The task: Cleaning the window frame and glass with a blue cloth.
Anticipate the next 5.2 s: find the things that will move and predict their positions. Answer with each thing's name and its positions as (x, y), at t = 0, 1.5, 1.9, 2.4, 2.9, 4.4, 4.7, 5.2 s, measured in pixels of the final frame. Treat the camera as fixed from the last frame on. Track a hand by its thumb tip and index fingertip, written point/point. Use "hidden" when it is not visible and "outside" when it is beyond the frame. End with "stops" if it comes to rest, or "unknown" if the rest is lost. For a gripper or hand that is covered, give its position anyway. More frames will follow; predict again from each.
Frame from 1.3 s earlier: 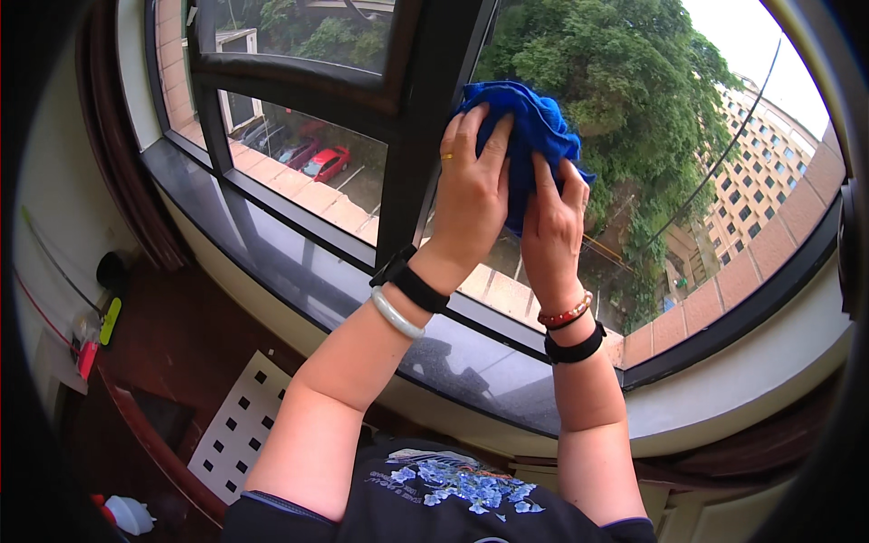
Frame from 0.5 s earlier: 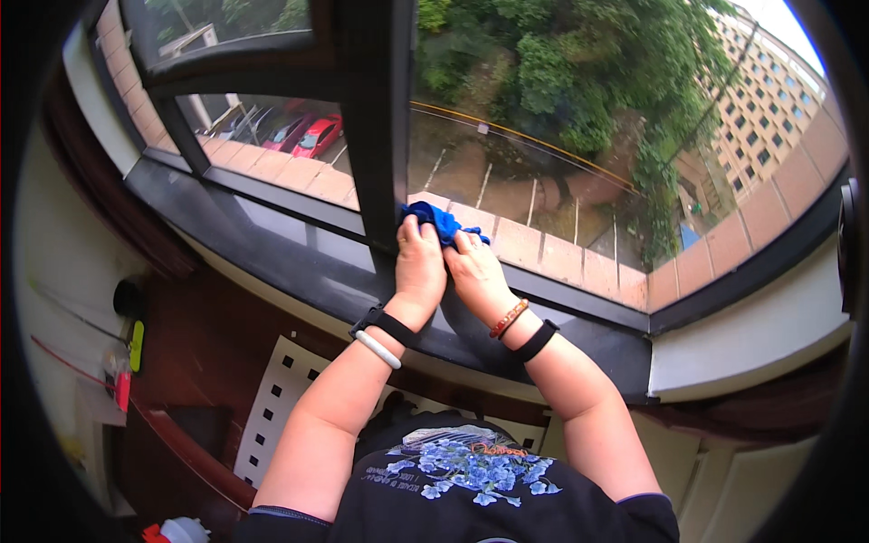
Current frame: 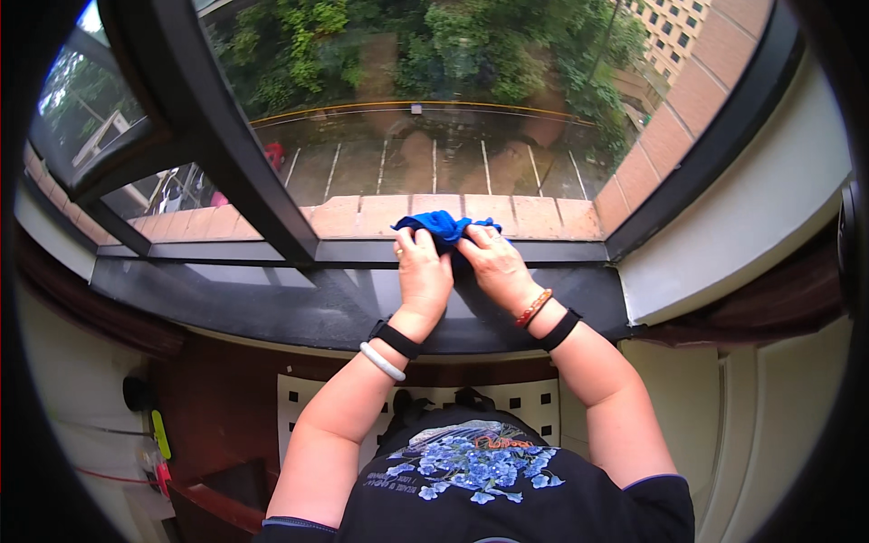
blue cleaning cloth: (444, 229) (571, 252) (567, 279) (565, 255) (465, 256) (334, 268) (357, 267) (491, 275)
left hand: (444, 254)/(424, 232) (558, 279)/(572, 248) (550, 290)/(564, 275) (544, 274)/(556, 245) (448, 273)/(454, 247) (334, 302)/(313, 270) (355, 298)/(339, 266) (481, 301)/(477, 267)
right hand: (473, 259)/(461, 244) (578, 265)/(582, 256) (579, 290)/(581, 281) (571, 272)/(572, 250) (471, 270)/(476, 254) (347, 273)/(332, 251) (371, 274)/(351, 250) (511, 277)/(492, 251)

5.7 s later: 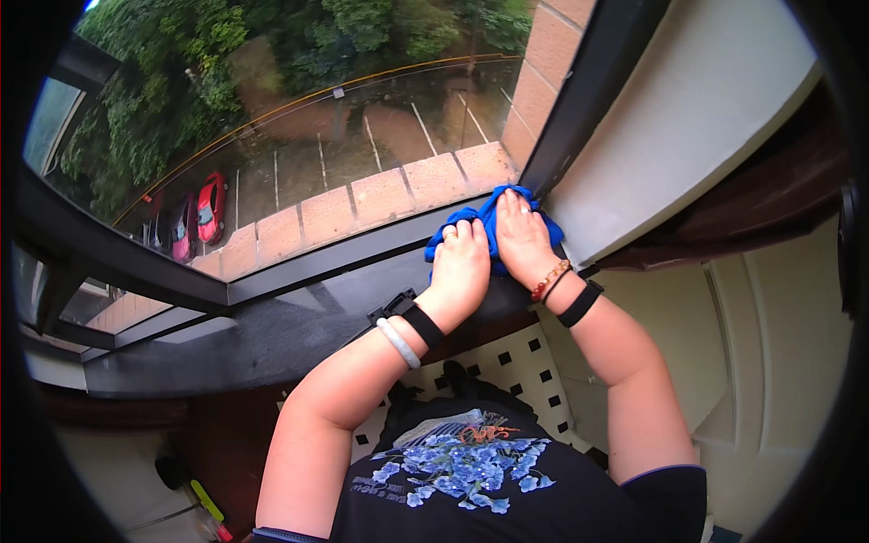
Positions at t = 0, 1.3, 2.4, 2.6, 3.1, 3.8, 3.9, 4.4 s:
blue cleaning cloth: (492, 228) (426, 275) (544, 272) (533, 276) (483, 304) (518, 282) (498, 291) (309, 349)
left hand: (477, 252)/(474, 225) (415, 310)/(417, 275) (542, 303)/(567, 274) (525, 311)/(552, 282) (476, 329)/(498, 300) (514, 316)/(530, 284) (495, 324)/(510, 291) (315, 370)/(318, 350)
right hand: (504, 223)/(506, 196) (459, 276)/(447, 245) (575, 292)/(600, 264) (569, 291)/(594, 261) (522, 323)/(532, 292) (571, 296)/(565, 271) (549, 304)/(539, 280) (349, 365)/(342, 353)

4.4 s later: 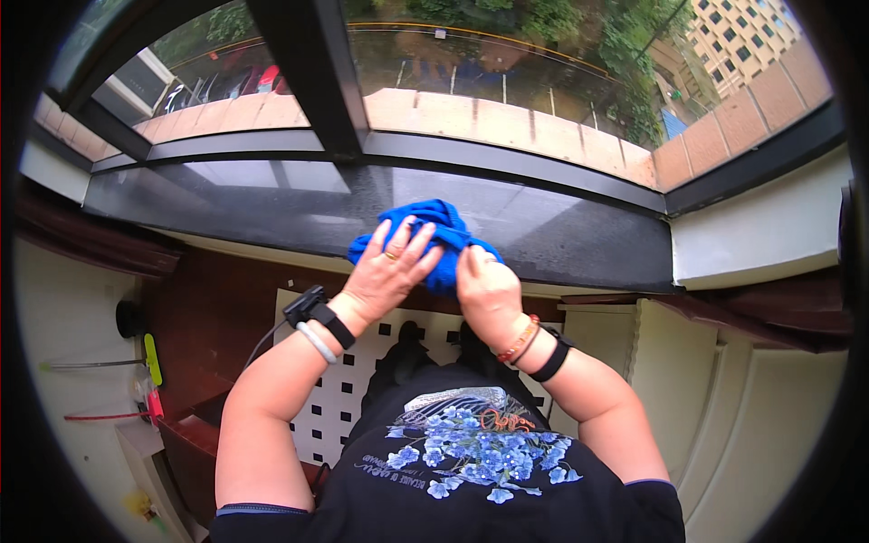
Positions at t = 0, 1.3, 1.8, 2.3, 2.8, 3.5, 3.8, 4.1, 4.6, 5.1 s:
blue cleaning cloth: (425, 242) (541, 244) (389, 211) (435, 218) (627, 257) (453, 216) (485, 225) (440, 210) (262, 185) (199, 180)
left hand: (412, 268)/(437, 247) (521, 293)/(536, 245) (353, 236)/(330, 207) (396, 247)/(390, 209) (558, 297)/(581, 264) (436, 274)/(451, 245) (476, 277)/(482, 246) (452, 278)/(442, 237) (275, 232)/(248, 203) (203, 215)/(185, 195)
right hand: (467, 276)/(466, 260) (577, 287)/(597, 239) (380, 255)/(393, 189) (453, 248)/(439, 192) (651, 265)/(654, 231) (466, 244)/(455, 199) (521, 244)/(494, 202) (472, 270)/(444, 191) (283, 225)/(277, 169) (213, 209)/(214, 164)

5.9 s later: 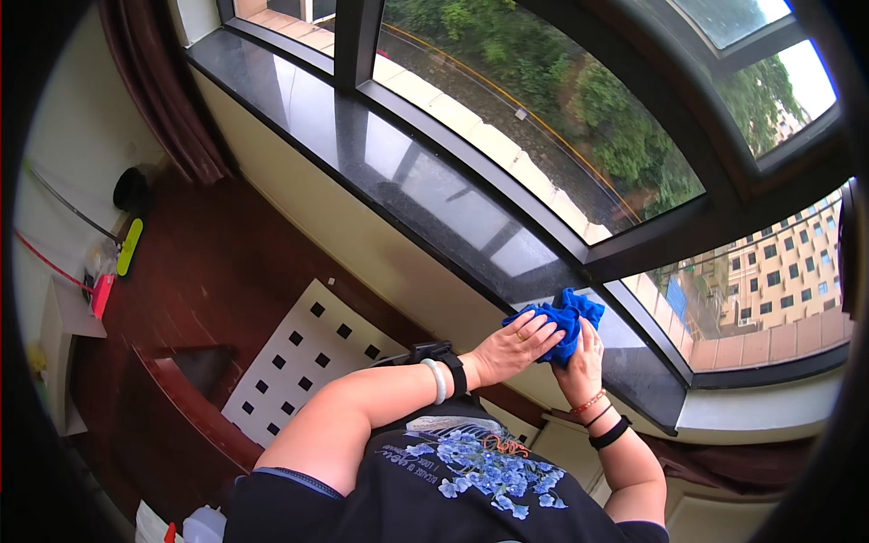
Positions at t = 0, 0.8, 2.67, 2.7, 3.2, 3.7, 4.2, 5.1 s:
blue cleaning cloth: (562, 323) (365, 162) (400, 156) (392, 152) (309, 100) (309, 98) (411, 201) (316, 125)
left hand: (535, 351)/(560, 331) (340, 189)/(346, 160) (410, 194)/(397, 163) (401, 187)/(388, 157) (319, 124)/(305, 102) (314, 124)/(302, 102) (412, 254)/(405, 210) (315, 147)/(290, 131)
right hand: (556, 357)/(574, 320) (370, 177)/(379, 151) (413, 196)/(410, 157) (405, 190)/(403, 152) (324, 128)/(329, 101) (322, 127)/(324, 98) (426, 252)/(423, 202) (326, 156)/(328, 127)

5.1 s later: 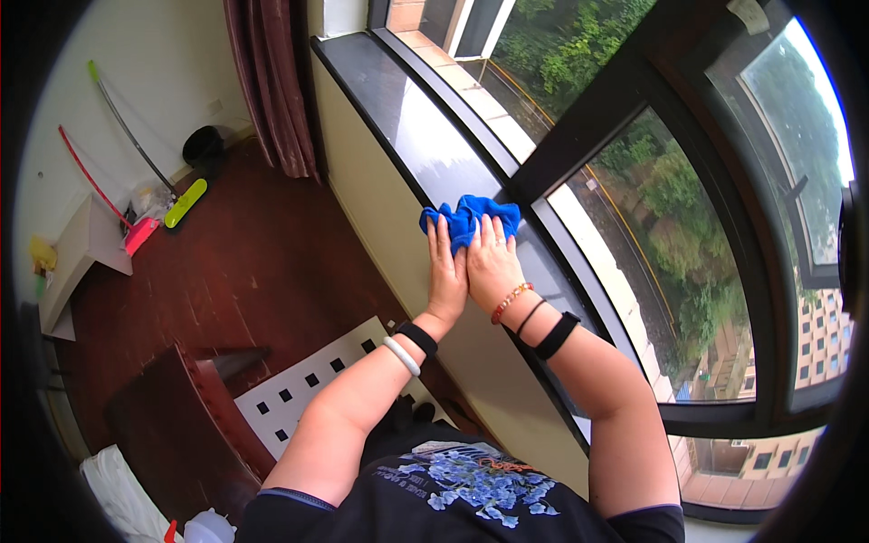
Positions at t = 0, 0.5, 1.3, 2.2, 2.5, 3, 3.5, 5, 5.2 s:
blue cleaning cloth: (468, 220) (423, 158) (534, 287) (447, 162) (492, 227) (592, 366) (745, 417) (689, 192) (665, 152)
left hand: (463, 246)/(439, 215) (415, 177)/(394, 155) (528, 314)/(534, 276) (445, 180)/(440, 153) (487, 248)/(487, 216) (559, 379)/(598, 370) (724, 413)/(750, 420) (650, 196)/(673, 171) (622, 156)/(638, 121)
right hand: (470, 256)/(479, 224) (424, 190)/(431, 163) (523, 331)/(550, 295) (443, 195)/(458, 175) (485, 266)/(504, 238) (584, 387)/(613, 366) (726, 433)/(751, 430) (667, 207)/(696, 190) (634, 158)/(665, 138)

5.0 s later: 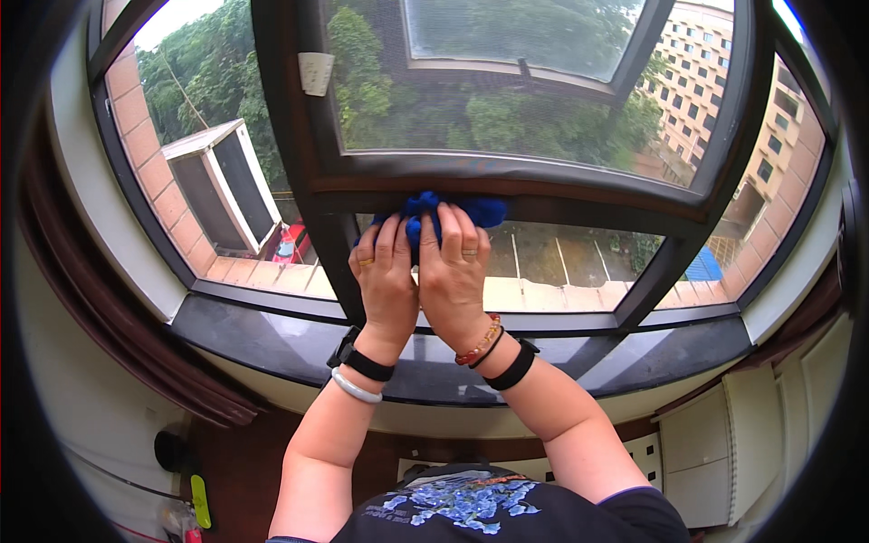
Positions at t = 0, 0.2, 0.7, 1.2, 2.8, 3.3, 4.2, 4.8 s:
blue cleaning cloth: (432, 217) (390, 216) (329, 218) (274, 183) (303, 190) (280, 139) (291, 61) (343, 264)
left hand: (413, 252)/(407, 220) (372, 250)/(355, 220) (328, 257)/(311, 231) (281, 222)/(261, 194) (309, 235)/(297, 204) (304, 170)/(271, 141) (289, 70)/(290, 62) (345, 277)/(336, 264)
right hand: (426, 249)/(431, 214) (375, 249)/(377, 211) (322, 254)/(317, 219) (286, 202)/(262, 170) (308, 227)/(297, 187) (311, 218)/(283, 168) (387, 298)/(371, 272) (377, 324)/(365, 296)

